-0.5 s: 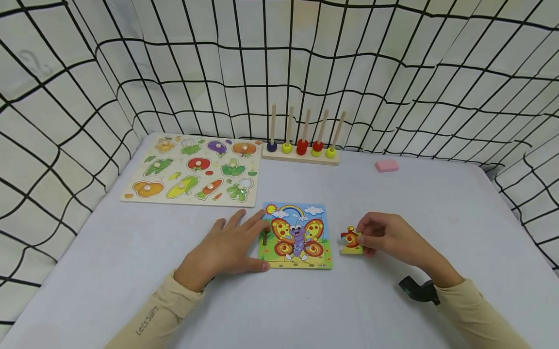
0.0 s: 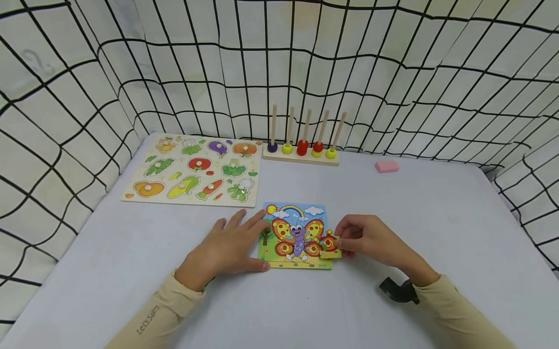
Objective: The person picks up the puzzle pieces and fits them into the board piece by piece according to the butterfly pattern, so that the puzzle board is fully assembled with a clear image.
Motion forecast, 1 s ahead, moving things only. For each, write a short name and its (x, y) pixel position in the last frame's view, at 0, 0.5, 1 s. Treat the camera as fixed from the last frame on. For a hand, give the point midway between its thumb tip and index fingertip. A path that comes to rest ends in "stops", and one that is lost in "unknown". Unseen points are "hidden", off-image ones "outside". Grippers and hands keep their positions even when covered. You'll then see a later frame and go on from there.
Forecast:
yellow and red butterfly puzzle piece: (329, 245) (317, 247) (314, 249)
right hand: (324, 241) (313, 243) (309, 245)

